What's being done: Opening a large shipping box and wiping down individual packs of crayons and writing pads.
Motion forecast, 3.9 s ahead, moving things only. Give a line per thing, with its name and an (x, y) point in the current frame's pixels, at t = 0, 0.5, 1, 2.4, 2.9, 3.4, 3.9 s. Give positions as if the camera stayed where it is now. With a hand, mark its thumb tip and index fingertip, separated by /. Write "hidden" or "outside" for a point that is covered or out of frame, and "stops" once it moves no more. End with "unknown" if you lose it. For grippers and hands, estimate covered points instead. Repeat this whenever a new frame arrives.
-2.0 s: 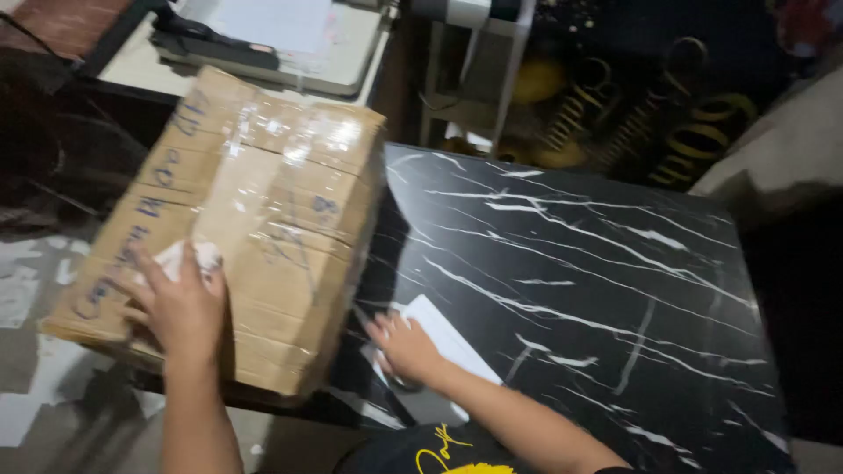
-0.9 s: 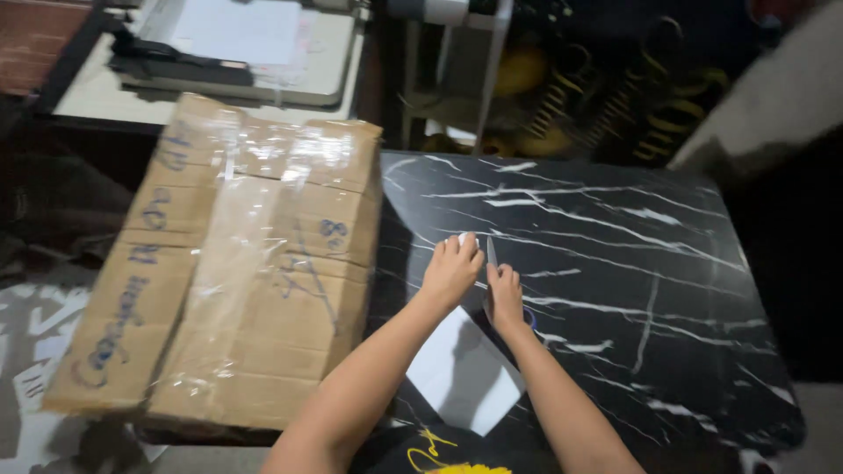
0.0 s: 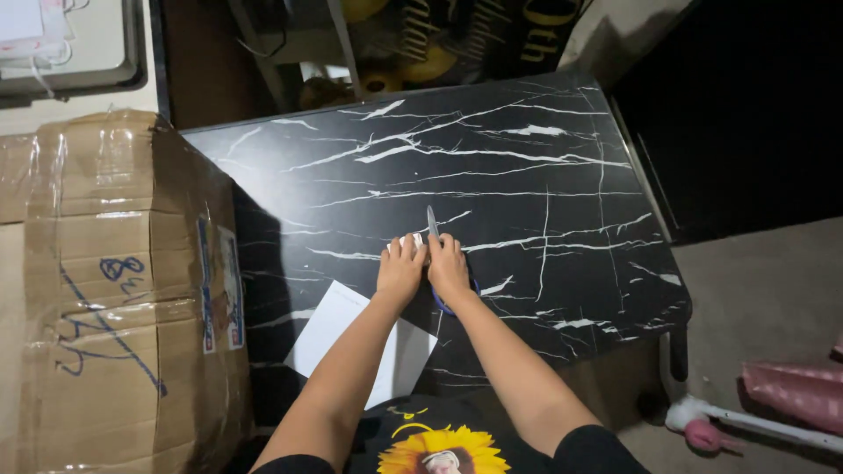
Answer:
taped cardboard shipping box: (105, 303) (105, 303) (105, 303) (105, 303) (105, 303) (105, 303) (89, 297)
blue-handled scissors: (439, 253) (444, 264) (420, 263) (100, 221) (116, 221) (109, 142) (69, 171)
crumpled white wipe: (412, 241) (412, 267) (384, 289) (260, 327) stops
left hand: (420, 264)/(423, 245) (419, 299)/(429, 281) (392, 318)/(395, 308) (180, 279)/(149, 262) (95, 306)/(60, 290) (73, 262)/(18, 259) (144, 297)/(110, 286)
right hand: (432, 255)/(431, 238) (452, 300)/(468, 273) (434, 281)/(439, 270) (170, 250)/(137, 214) (161, 226)/(155, 180) (110, 154)/(122, 155) (90, 188)/(89, 183)

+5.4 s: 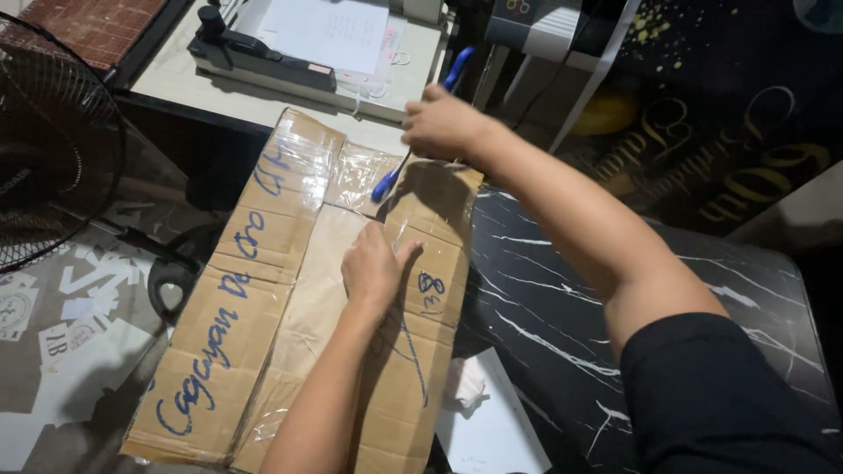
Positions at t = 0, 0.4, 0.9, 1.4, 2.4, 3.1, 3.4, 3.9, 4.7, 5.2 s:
taped cardboard shipping box: (323, 296) (319, 297) (315, 299) (306, 297) (308, 292) (319, 278) (323, 276) (354, 292) (339, 291) (329, 286)
blue-handled scissors: (419, 132) (446, 104) (438, 115) (431, 120) (443, 151) (413, 274) (423, 240) (423, 239) (401, 264) (412, 288)
left hand: (418, 242)/(379, 236) (418, 246)/(383, 235) (410, 220)/(381, 227) (403, 197)/(382, 192) (366, 247)/(363, 239) (296, 256)/(265, 203) (298, 253)/(260, 205) (320, 276)/(272, 233) (368, 264)/(358, 257) (369, 259)/(363, 252)
right hand: (417, 152)/(420, 148) (439, 113)/(446, 117) (433, 128)/(440, 128) (425, 127)/(432, 129) (435, 168)/(444, 163) (397, 287)/(408, 279) (413, 244)/(420, 243) (411, 239)/(417, 239) (385, 271)/(395, 270) (400, 294)/(406, 297)

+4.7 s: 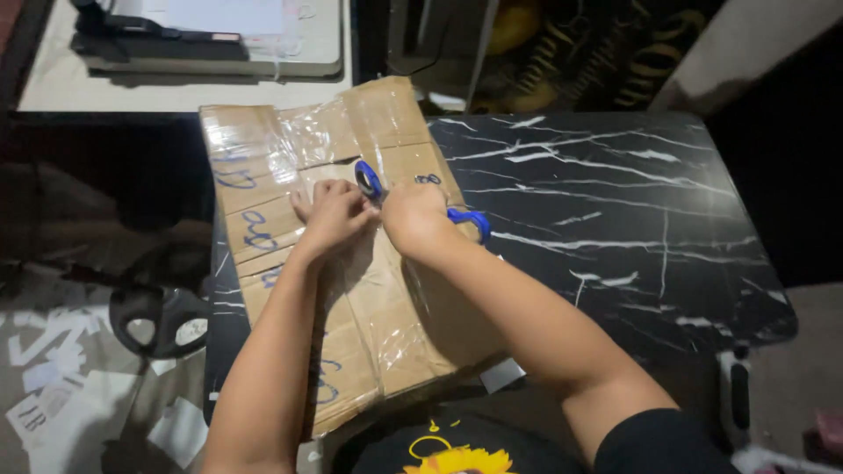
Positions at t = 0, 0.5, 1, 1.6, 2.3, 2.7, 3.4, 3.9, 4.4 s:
blue-handled scissors: (411, 205) (428, 222) (456, 264) (466, 281) (508, 357) (522, 340) (504, 363) (498, 328) (496, 351)
left hand: (376, 217)/(364, 214) (377, 211)/(368, 208) (382, 228)/(377, 211) (380, 262)/(385, 245) (402, 251)/(396, 251) (430, 254)/(421, 238) (420, 234)/(425, 247) (411, 226)/(423, 240) (387, 294)/(396, 283)
right hand: (398, 215)/(406, 213) (420, 230)/(425, 233) (443, 262)/(448, 265) (453, 288)/(458, 285) (494, 361)/(500, 359) (501, 344)/(515, 338) (488, 369)/(491, 366) (486, 334)/(492, 332) (483, 359)/(489, 356)

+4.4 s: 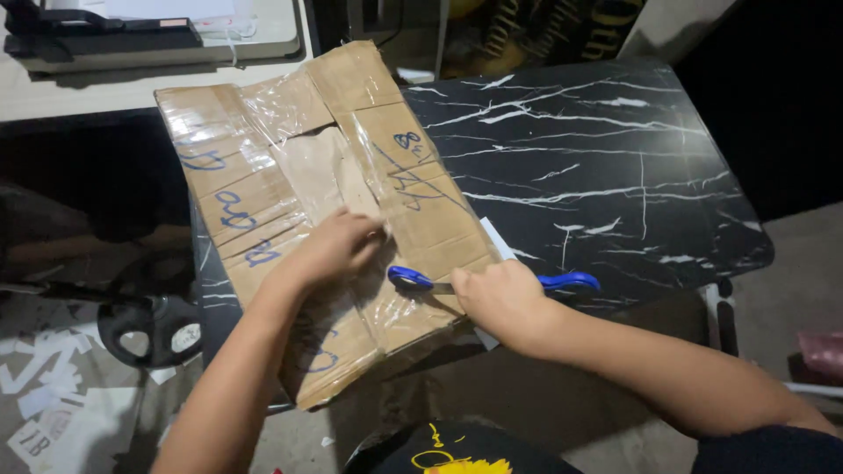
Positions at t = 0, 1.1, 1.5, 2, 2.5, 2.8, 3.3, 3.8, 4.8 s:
taped cardboard shipping box: (337, 213) (339, 213) (327, 217) (316, 201) (323, 212) (323, 212) (328, 205) (339, 207) (314, 223)
blue-handled scissors: (485, 283) (489, 304) (522, 311) (499, 318) (490, 308) (520, 298) (446, 303) (474, 317) (357, 182)
left hand: (374, 248)/(381, 237) (397, 295)/(386, 284) (406, 296)/(391, 285) (421, 278)/(402, 283) (431, 235)/(448, 221) (416, 221)/(411, 212) (385, 290)/(373, 275) (408, 283)/(386, 276) (366, 347)/(356, 322)
right hand: (473, 292)/(479, 288) (465, 321)/(484, 309) (514, 315)/(512, 308) (486, 312)/(479, 300) (487, 299)/(485, 296) (511, 285)/(509, 277) (438, 309)/(433, 303) (461, 313)/(460, 303) (345, 197)/(353, 188)

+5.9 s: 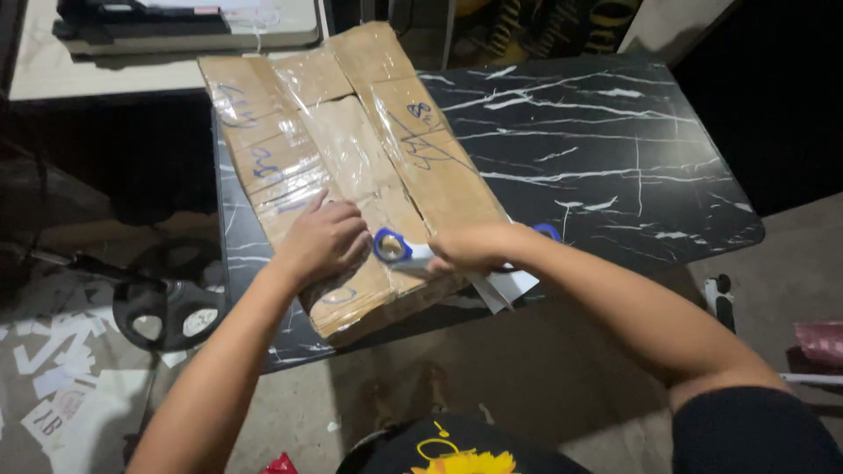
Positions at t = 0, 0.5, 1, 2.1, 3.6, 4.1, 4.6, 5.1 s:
taped cardboard shipping box: (356, 178) (347, 179) (355, 179) (368, 174) (373, 176) (354, 182) (345, 183) (329, 187)
blue-handled scissors: (454, 253) (425, 237) (451, 267) (437, 140) (390, 80) (378, 160) (427, 163) (408, 189)
left hand: (366, 240)/(361, 232) (362, 212)/(351, 219) (365, 205)/(353, 219) (360, 207)/(351, 218) (321, 175)/(322, 173) (325, 183)/(323, 181) (395, 253)/(366, 228) (349, 244)/(326, 232)
right hand: (430, 272)/(450, 265) (394, 248)/(412, 242) (423, 278)/(435, 269) (425, 147)/(420, 146) (378, 79)/(376, 78) (348, 171)/(363, 168) (419, 170)/(424, 147) (398, 193)/(401, 179)

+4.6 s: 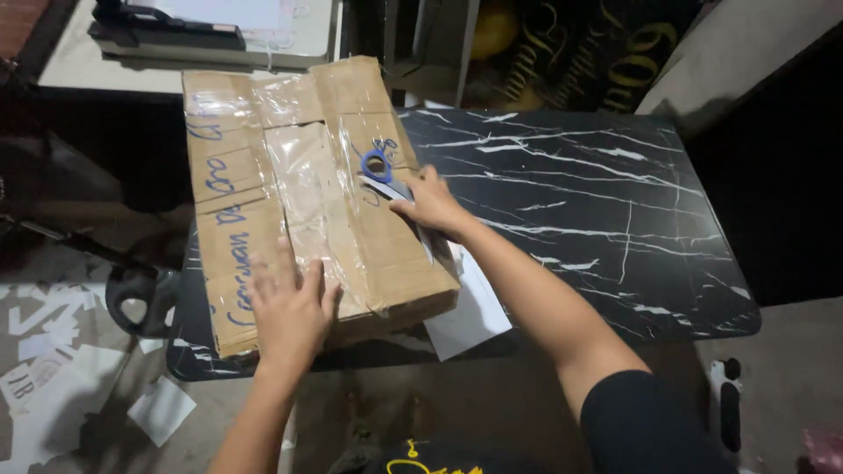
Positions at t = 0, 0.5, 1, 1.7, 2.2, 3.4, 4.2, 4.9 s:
taped cardboard shipping box: (314, 208) (300, 209) (271, 216) stops
blue-handled scissors: (403, 200) (380, 223) (474, 243) (485, 276) (483, 279) (499, 278) (500, 317) (456, 313)
crumpled white wipe: hidden (454, 249) (445, 236) (448, 261) (439, 264) (417, 284) (457, 284) (437, 283)
white paper sheet: (466, 311) (466, 311) (466, 311) (466, 311) (473, 319) (498, 263) (477, 307) (465, 306)
left hand: (343, 289)/(318, 259) (302, 271)/(282, 255) (455, 249)/(444, 228) (455, 276)/(455, 256) (440, 275)/(433, 261) (413, 295)/(410, 281) (456, 297)/(455, 276) (339, 260)/(289, 237)
right hand: (393, 207)/(404, 184) (363, 227)/(373, 213) (452, 229)/(462, 237) (463, 280)/(483, 266) (467, 292)/(493, 277) (482, 270)/(477, 253) (468, 328)/(472, 298) (351, 223)/(349, 206)

